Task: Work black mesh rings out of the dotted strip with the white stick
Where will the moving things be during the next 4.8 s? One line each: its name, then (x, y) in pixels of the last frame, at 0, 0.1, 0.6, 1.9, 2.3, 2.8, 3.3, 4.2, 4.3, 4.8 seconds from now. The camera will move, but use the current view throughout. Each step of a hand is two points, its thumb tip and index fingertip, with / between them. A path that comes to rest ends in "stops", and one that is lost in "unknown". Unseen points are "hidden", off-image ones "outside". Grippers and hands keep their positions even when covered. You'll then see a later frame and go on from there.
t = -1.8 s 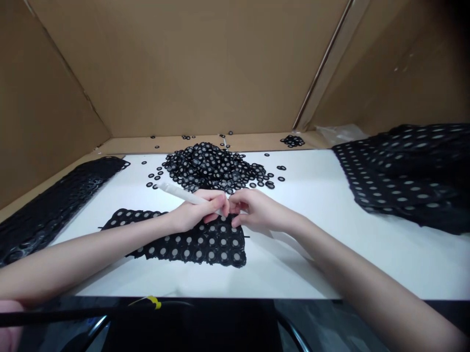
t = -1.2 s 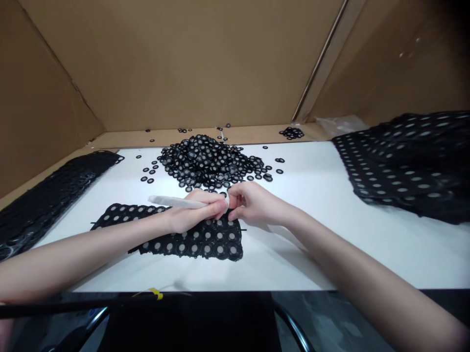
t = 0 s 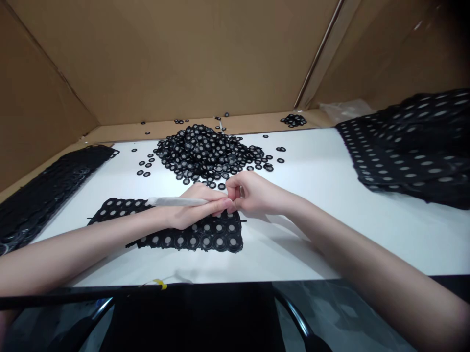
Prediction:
white stick: (187, 202) (187, 201) (175, 190) (174, 207) (172, 224) (179, 222) (177, 220) (178, 232) (178, 233) (171, 186)
left hand: (230, 200)/(214, 219) (230, 201)/(213, 219) (211, 180)/(219, 201) (218, 200)/(204, 224) (219, 214)/(204, 241) (225, 214)/(207, 237) (222, 212)/(204, 236) (229, 226)/(207, 252) (230, 229)/(206, 255) (210, 185)/(195, 213)
right hand: (230, 211)/(236, 207) (230, 210)/(236, 207) (230, 221)/(238, 212) (235, 229)/(233, 206) (236, 227)/(234, 209) (238, 226)/(234, 211) (236, 237)/(231, 213) (241, 239)/(234, 217) (241, 240)/(232, 219) (233, 226)/(227, 202)

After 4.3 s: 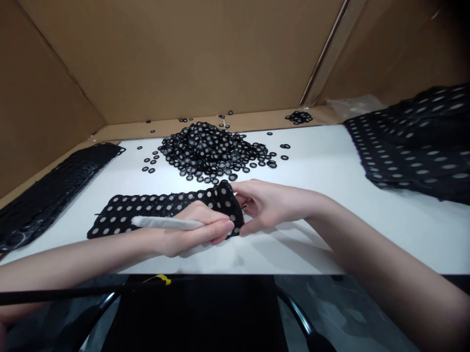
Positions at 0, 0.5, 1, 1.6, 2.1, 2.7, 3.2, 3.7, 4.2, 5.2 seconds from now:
white stick: (181, 224) (175, 180) (179, 191) (173, 185) (173, 203) (170, 194) (171, 215) (171, 216) (171, 213) (184, 202)
black dotted rubber strip: (170, 214) (174, 214) (176, 215) (176, 214) (175, 215) (176, 215) (175, 214) (176, 213) (176, 213) (181, 199)
left hand: (231, 222)/(209, 246) (212, 179)/(198, 207) (215, 184)/(201, 205) (211, 183)/(198, 207) (215, 196)/(201, 218) (212, 193)/(197, 217) (216, 208)/(201, 232) (217, 209)/(201, 235) (217, 207)/(201, 232) (223, 192)/(209, 213)
right hand: (243, 234)/(234, 213) (235, 220)/(230, 197) (231, 199)/(227, 195) (227, 206)/(226, 192) (235, 207)/(226, 191) (227, 223)/(224, 194) (229, 223)/(223, 194) (229, 224)/(223, 196) (228, 224)/(222, 201) (231, 212)/(232, 194)

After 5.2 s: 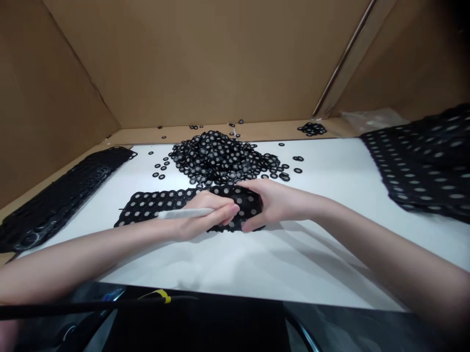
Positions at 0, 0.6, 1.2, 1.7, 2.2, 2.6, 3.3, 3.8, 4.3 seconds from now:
white stick: (195, 213) (192, 216) (194, 225) (193, 216) (198, 218) (193, 189) (194, 190) (192, 194) (194, 198)
left hand: (236, 205)/(220, 226) (237, 214)/(219, 239) (242, 225)/(218, 241) (238, 216)/(220, 240) (242, 222)/(219, 242) (226, 184)/(210, 213) (227, 186)/(214, 206) (226, 188)/(214, 207) (228, 191)/(214, 209)
right hand: (242, 226)/(243, 207) (247, 230)/(242, 210) (249, 233)/(243, 213) (247, 231)/(242, 210) (247, 231)/(241, 211) (250, 225)/(244, 205) (237, 199)/(238, 197) (239, 199)/(240, 199) (241, 201)/(240, 199)

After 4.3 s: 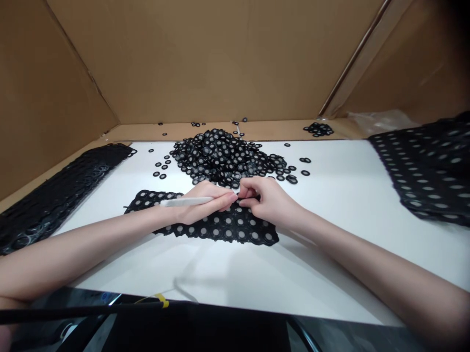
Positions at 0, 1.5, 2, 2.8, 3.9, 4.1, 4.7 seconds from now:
white stick: (198, 201) (197, 211) (190, 212) (194, 220) (188, 229) (192, 231) (191, 189)
black dotted rubber strip: (202, 216) (201, 217) (202, 216) (202, 216) (203, 215) (202, 216) (212, 218)
left hand: (234, 195)/(219, 213) (237, 207)/(219, 226) (235, 213)/(215, 236) (236, 220)/(220, 242) (237, 228)/(216, 251) (240, 235)/(215, 253) (228, 186)/(215, 208)
right hand: (246, 204)/(245, 202) (240, 213)/(240, 206) (239, 227)/(241, 205) (240, 241)/(232, 200) (244, 241)/(228, 200) (243, 242)/(226, 194) (241, 204)/(240, 199)

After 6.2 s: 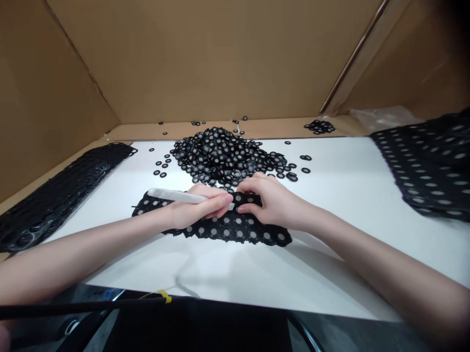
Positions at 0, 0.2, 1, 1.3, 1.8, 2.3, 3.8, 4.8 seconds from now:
white stick: (191, 198) (192, 203) (183, 198) (185, 214) (188, 220) (190, 225) (193, 231) (196, 194)
black dotted rubber strip: (211, 216) (212, 216) (211, 217) (212, 216) (214, 217) (214, 217) (216, 217) (224, 219)
left hand: (231, 196)/(214, 218) (233, 197)/(215, 218) (229, 200)/(209, 224) (233, 215)/(214, 239) (235, 221)/(212, 240) (235, 224)/(216, 243) (241, 243)/(211, 258) (233, 189)/(217, 208)
right hand: (238, 207)/(244, 206) (239, 206)/(244, 206) (239, 222)/(242, 209) (240, 226)/(242, 207) (242, 228)/(243, 210) (239, 243)/(231, 203) (243, 245)/(233, 215) (245, 202)/(252, 201)

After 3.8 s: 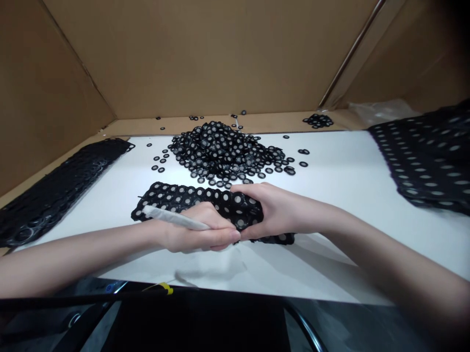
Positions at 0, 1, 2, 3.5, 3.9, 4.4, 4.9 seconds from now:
white stick: (191, 224) (194, 187) (197, 196) (192, 198) (182, 192) (187, 212) (188, 216)
black dotted rubber strip: (214, 210) (223, 212) stops
left hand: (239, 234)/(210, 250) (231, 183)/(215, 202) (234, 192)/(214, 206) (233, 199)/(212, 214) (226, 189)/(208, 212) (234, 212)/(211, 231) (236, 218)/(210, 234)
right hand: (241, 237)/(231, 208) (243, 195)/(250, 194) (246, 195)/(249, 195) (238, 205)/(238, 200) (234, 219)/(238, 201) (239, 222)/(237, 202) (239, 223)/(232, 200)

